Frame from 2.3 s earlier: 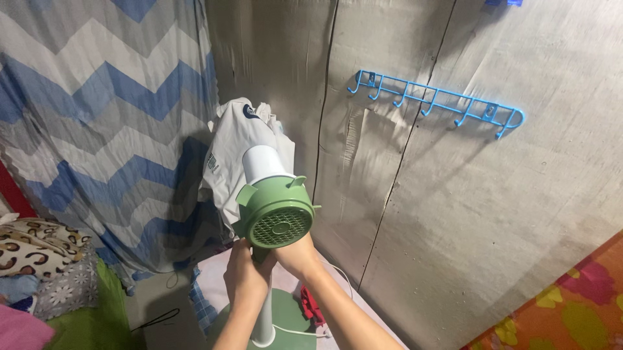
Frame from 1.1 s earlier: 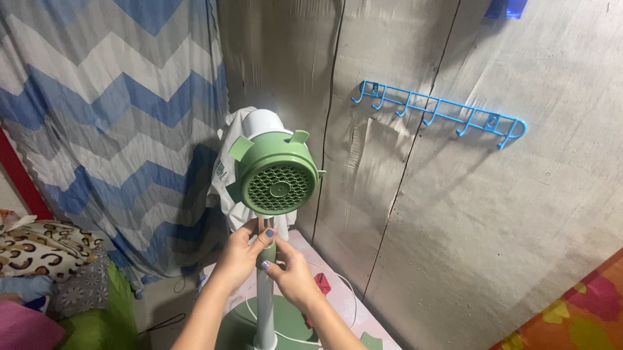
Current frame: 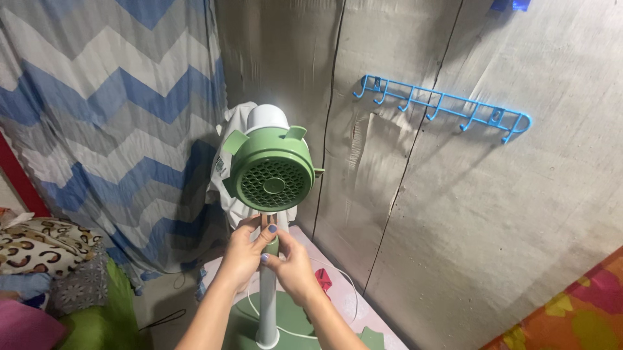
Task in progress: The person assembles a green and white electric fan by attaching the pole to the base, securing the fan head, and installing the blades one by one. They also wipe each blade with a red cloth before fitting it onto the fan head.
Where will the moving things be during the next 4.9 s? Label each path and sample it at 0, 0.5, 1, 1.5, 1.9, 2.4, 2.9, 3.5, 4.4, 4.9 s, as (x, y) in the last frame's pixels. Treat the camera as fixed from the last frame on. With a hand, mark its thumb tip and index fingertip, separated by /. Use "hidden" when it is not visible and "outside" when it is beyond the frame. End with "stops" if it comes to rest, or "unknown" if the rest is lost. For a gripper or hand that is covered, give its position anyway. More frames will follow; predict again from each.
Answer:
left hand: (274, 228)/(273, 221) (275, 227)/(273, 220) (275, 228)/(272, 221) (275, 228)/(273, 221) (275, 228)/(273, 220) (274, 229)/(274, 222) (275, 230)/(273, 223) (272, 229)/(272, 224) (274, 229)/(270, 222) (281, 264)/(263, 239)
right hand: (259, 258)/(265, 229) (259, 256)/(267, 225) (259, 257)/(265, 228) (258, 260)/(262, 229) (259, 257)/(264, 227) (260, 255)/(264, 231) (261, 259)/(265, 232) (259, 258)/(261, 229) (258, 253)/(271, 235) (258, 238)/(268, 221)

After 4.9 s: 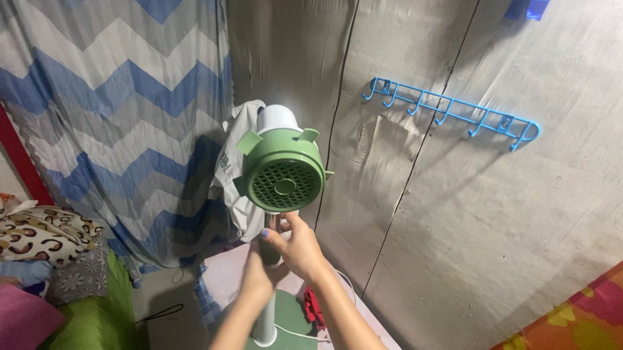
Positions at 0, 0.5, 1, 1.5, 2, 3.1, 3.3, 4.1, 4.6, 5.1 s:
green and white fan head: (282, 166) (295, 166) (296, 165) (295, 167) (293, 167) (292, 169) (291, 169) (284, 170) (277, 169) (282, 173)
left hand: (287, 262)/(269, 237) (285, 252)/(275, 238) (279, 254)/(264, 248) (283, 249)/(262, 241) (285, 253)/(257, 237) (282, 244)/(266, 237) (282, 241)/(266, 239) (282, 253)/(274, 239) (277, 242)/(269, 239) (280, 255)/(275, 245)
right hand: (267, 235)/(276, 218) (268, 233)/(274, 220) (267, 230)/(274, 221) (267, 231)/(276, 221) (267, 231)/(276, 223) (265, 235)/(273, 227) (263, 234)/(273, 225) (261, 237)/(268, 223) (260, 237)/(268, 228) (260, 238)/(265, 220)

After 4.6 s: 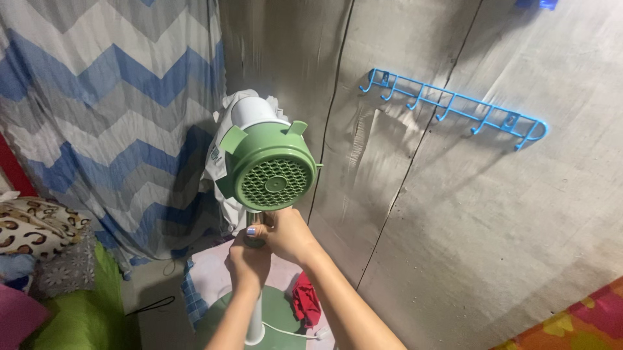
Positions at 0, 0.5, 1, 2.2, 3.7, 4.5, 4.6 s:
green and white fan head: (270, 161) (275, 165) (268, 163) (270, 169) (268, 171) (281, 167) (283, 171)
left hand: (269, 237)/(260, 234) (272, 250)/(267, 239) (260, 225)/(258, 232) (262, 229)/(255, 232) (276, 216)/(257, 219) (264, 223)/(230, 191) (238, 239)/(218, 219)
right hand: (251, 232)/(260, 223) (251, 233)/(256, 215) (247, 232)/(254, 220) (252, 234)/(258, 220) (249, 263)/(253, 250) (245, 257)/(254, 246) (246, 258)/(259, 251)

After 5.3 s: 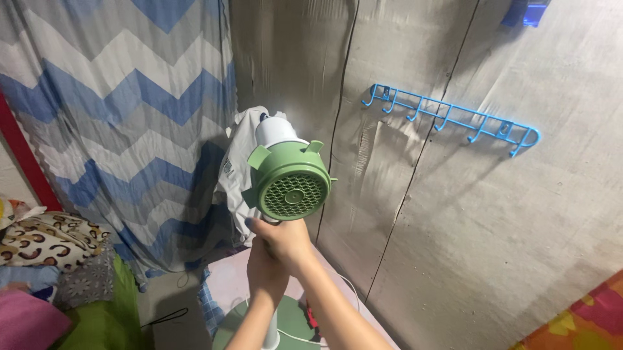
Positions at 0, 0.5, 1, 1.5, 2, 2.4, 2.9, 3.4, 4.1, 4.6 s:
green and white fan head: (289, 176) (287, 177) (293, 179) (290, 177) (289, 178) (288, 180) (289, 180) (288, 180) (289, 170) (278, 164)
green pole locking collar: (270, 251) (265, 246) (265, 247) (262, 246) (265, 257) (264, 251) (264, 251) (265, 253) (269, 244) (275, 236)
left hand: (290, 245)/(273, 233) (285, 244)/(274, 237) (291, 256)/(286, 244) (277, 268)/(280, 256) (283, 258)/(264, 244) (285, 245)/(266, 229) (287, 254)/(277, 244) (284, 264)/(281, 260) (286, 245)/(275, 225) (291, 245)/(286, 230)
right hand: (252, 224)/(261, 212) (254, 221)/(260, 215) (254, 222)/(262, 216) (253, 222)/(258, 218) (246, 221)/(255, 211) (248, 223)/(255, 218) (249, 221)/(254, 218) (249, 222)/(254, 221) (258, 216)/(262, 201) (263, 215)/(266, 198)

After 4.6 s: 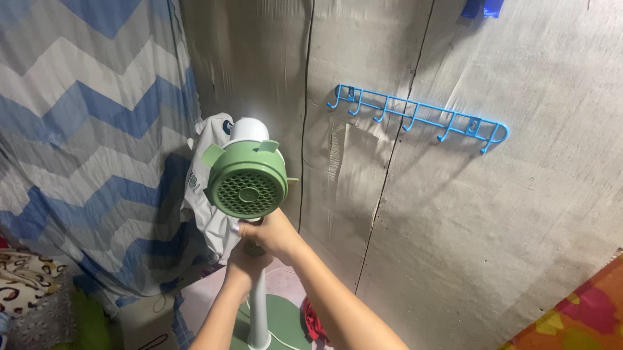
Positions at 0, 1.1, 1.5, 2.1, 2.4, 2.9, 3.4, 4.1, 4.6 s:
red cloth: (313, 321) (313, 321) (313, 321) (313, 321) (313, 321) (313, 321) (313, 321) (344, 322) outside
left hand: (271, 256)/(266, 240) (272, 257)/(267, 251) (271, 256)/(263, 250) (287, 339)/(273, 326) outside outside outside outside outside
right hand: (236, 229)/(240, 210) (263, 174)/(273, 165) (268, 187)/(278, 162) (355, 340)/(368, 329) outside outside outside (332, 338)/(328, 330) outside

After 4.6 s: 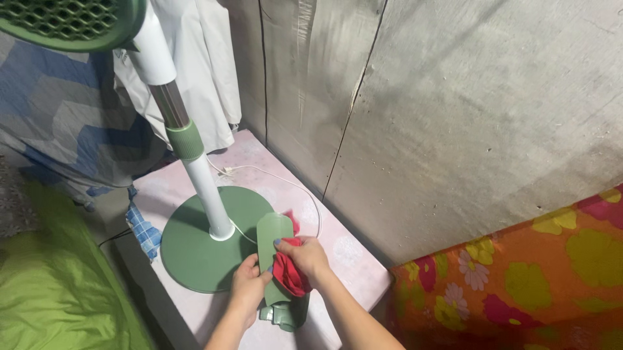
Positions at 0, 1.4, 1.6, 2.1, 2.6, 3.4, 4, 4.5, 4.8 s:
green and white fan head: (73, 19) (73, 19) (73, 19) outside outside outside outside outside outside
red cloth: (290, 267) (267, 158) outside hidden hidden outside (155, 90) (190, 271) outside
green fan blade: (274, 253) (311, 52) outside hidden hidden outside outside outside outside
left hand: (270, 272)/(270, 254) (204, 137)/(88, 85) (113, 36)/outside outside outside outside outside outside outside
right hand: (278, 245)/(281, 248) (282, 129)/(265, 95) outside outside outside outside (308, 177)/(311, 173) outside outside

